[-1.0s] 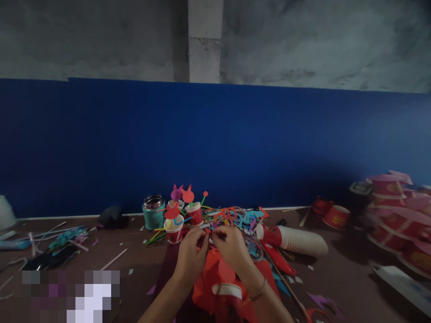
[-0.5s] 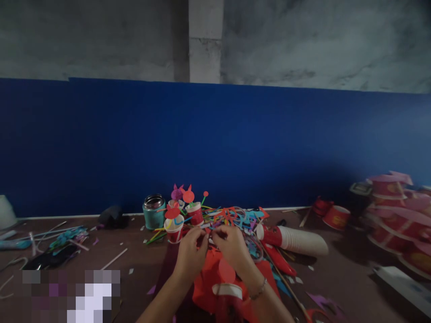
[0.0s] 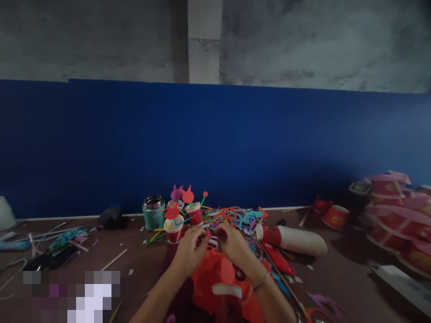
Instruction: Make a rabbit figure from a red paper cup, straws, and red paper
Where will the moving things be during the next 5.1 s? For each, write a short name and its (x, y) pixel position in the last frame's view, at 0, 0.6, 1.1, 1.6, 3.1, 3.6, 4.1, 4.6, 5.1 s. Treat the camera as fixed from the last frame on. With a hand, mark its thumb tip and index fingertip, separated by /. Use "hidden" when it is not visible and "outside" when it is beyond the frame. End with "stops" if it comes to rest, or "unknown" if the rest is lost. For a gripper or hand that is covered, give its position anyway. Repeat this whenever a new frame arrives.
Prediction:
red paper cup rabbit figure with straw arms: (227, 298) (227, 297) (224, 296) (223, 297) (222, 299) (222, 296) (225, 280) (223, 282) (223, 284)
left hand: (206, 237)/(207, 243) (212, 250)/(211, 257) (215, 266)/(220, 268) (215, 265)/(218, 267) (222, 263)/(216, 267) (221, 259)/(215, 264) (214, 244)/(211, 246) (214, 242)/(209, 249) (212, 240)/(207, 249)
right hand: (221, 239)/(215, 238) (227, 242)/(224, 243) (225, 249)/(221, 248) (224, 250)/(221, 249) (222, 252)/(217, 254) (221, 253)/(213, 240) (220, 239)/(226, 246) (219, 241)/(226, 245) (217, 241)/(224, 250)

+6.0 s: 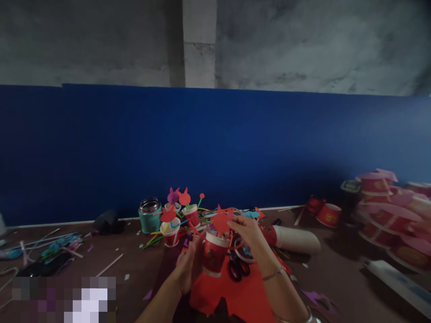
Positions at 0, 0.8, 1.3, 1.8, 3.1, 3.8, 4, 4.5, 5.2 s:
red paper cup rabbit figure with straw arms: (215, 251) (209, 266) (207, 278) (213, 293) (216, 304) (214, 305) (216, 304) (211, 299) (208, 270)
left hand: (198, 237)/(212, 229) (195, 261)/(193, 252) (192, 259)/(194, 257) (198, 265)/(199, 263) unknown
right hand: (225, 221)/(226, 225) (226, 250)/(221, 245) (223, 255)/(222, 265) (222, 259)/(221, 266) (219, 264)/(222, 270) (218, 260)/(221, 272) (216, 262)/(218, 272) (218, 259)/(215, 261) (211, 275)/(212, 252)

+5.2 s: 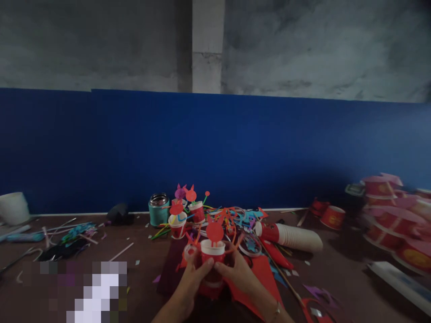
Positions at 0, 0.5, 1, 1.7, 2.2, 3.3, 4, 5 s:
red paper cup rabbit figure with straw arms: (213, 259) (204, 251) (187, 240) (211, 257) (206, 266) (205, 265) (212, 268) (215, 289)
left hand: (210, 255)/(206, 243) (206, 250)/(202, 242) (189, 239)/(185, 235) (212, 257)/(201, 238) (199, 245)/(198, 240) (192, 242)/(196, 239) (208, 257)/(204, 244) (206, 255)/(207, 254)
right hand: (216, 262)/(216, 243) (234, 239)/(229, 237) unknown

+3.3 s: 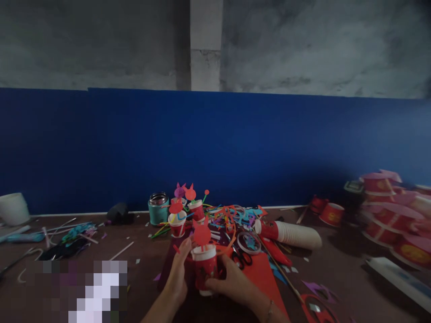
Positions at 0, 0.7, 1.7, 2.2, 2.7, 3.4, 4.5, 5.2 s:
red paper cup rabbit figure with straw arms: (205, 263) (212, 266) (214, 287) (214, 276) (214, 268) (218, 272) (218, 272) (221, 260)
thin white tape roll: (249, 242) (249, 242) (249, 242) (249, 242) (249, 242) hidden (240, 231) (234, 227)
left hand: (191, 241)/(196, 237) (208, 255)/(204, 242) (205, 253)/(207, 252) (203, 249)/(205, 259) (188, 244)/(191, 254) (192, 256)/(196, 235) (187, 248)/(191, 234) (208, 258)/(209, 257)
right hand: (206, 286)/(204, 260) (229, 242)/(224, 240) (220, 250)/(223, 265) (221, 247)/(226, 261) (231, 251)/(227, 255) unknown

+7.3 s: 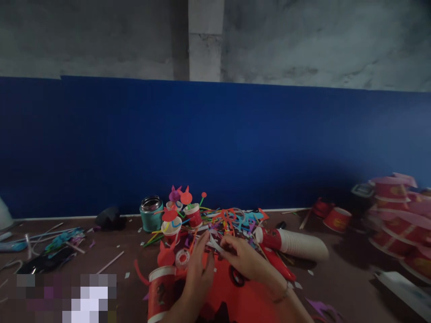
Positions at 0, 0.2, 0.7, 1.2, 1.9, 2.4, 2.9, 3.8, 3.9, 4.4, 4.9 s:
thin white tape roll: (217, 244) (219, 245) (218, 244) (218, 244) (222, 239) (227, 247) (236, 247) stops
left hand: (209, 253)/(210, 233) (211, 254)/(213, 238) (213, 254)/(212, 240) (214, 252)/(215, 254) (203, 244)/(203, 240) (202, 247)/(208, 248) unknown

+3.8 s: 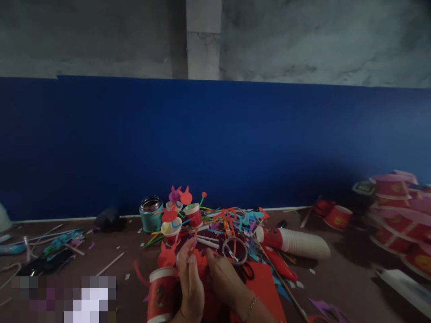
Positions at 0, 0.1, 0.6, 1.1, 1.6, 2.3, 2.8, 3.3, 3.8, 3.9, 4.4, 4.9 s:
left hand: (190, 254)/(192, 243) (190, 255)/(192, 243) (202, 252)/(198, 241) (210, 249)/(209, 255) (210, 250)/(211, 255) (213, 253)/(214, 259) (213, 252)/(214, 258) (213, 255)/(213, 263) (214, 254)/(214, 260) (214, 254)/(213, 262) (211, 252)/(211, 258) (214, 253)/(213, 265)
right hand: (212, 271)/(201, 256) (211, 274)/(199, 258) (216, 252)/(213, 239) (215, 245)/(214, 246) (216, 249)/(214, 253) (214, 250)/(214, 255) (215, 240)/(215, 257) (212, 257)/(218, 268) (215, 248)/(219, 260) (216, 247)/(220, 260) (214, 247)/(211, 253) (217, 250)/(213, 259)

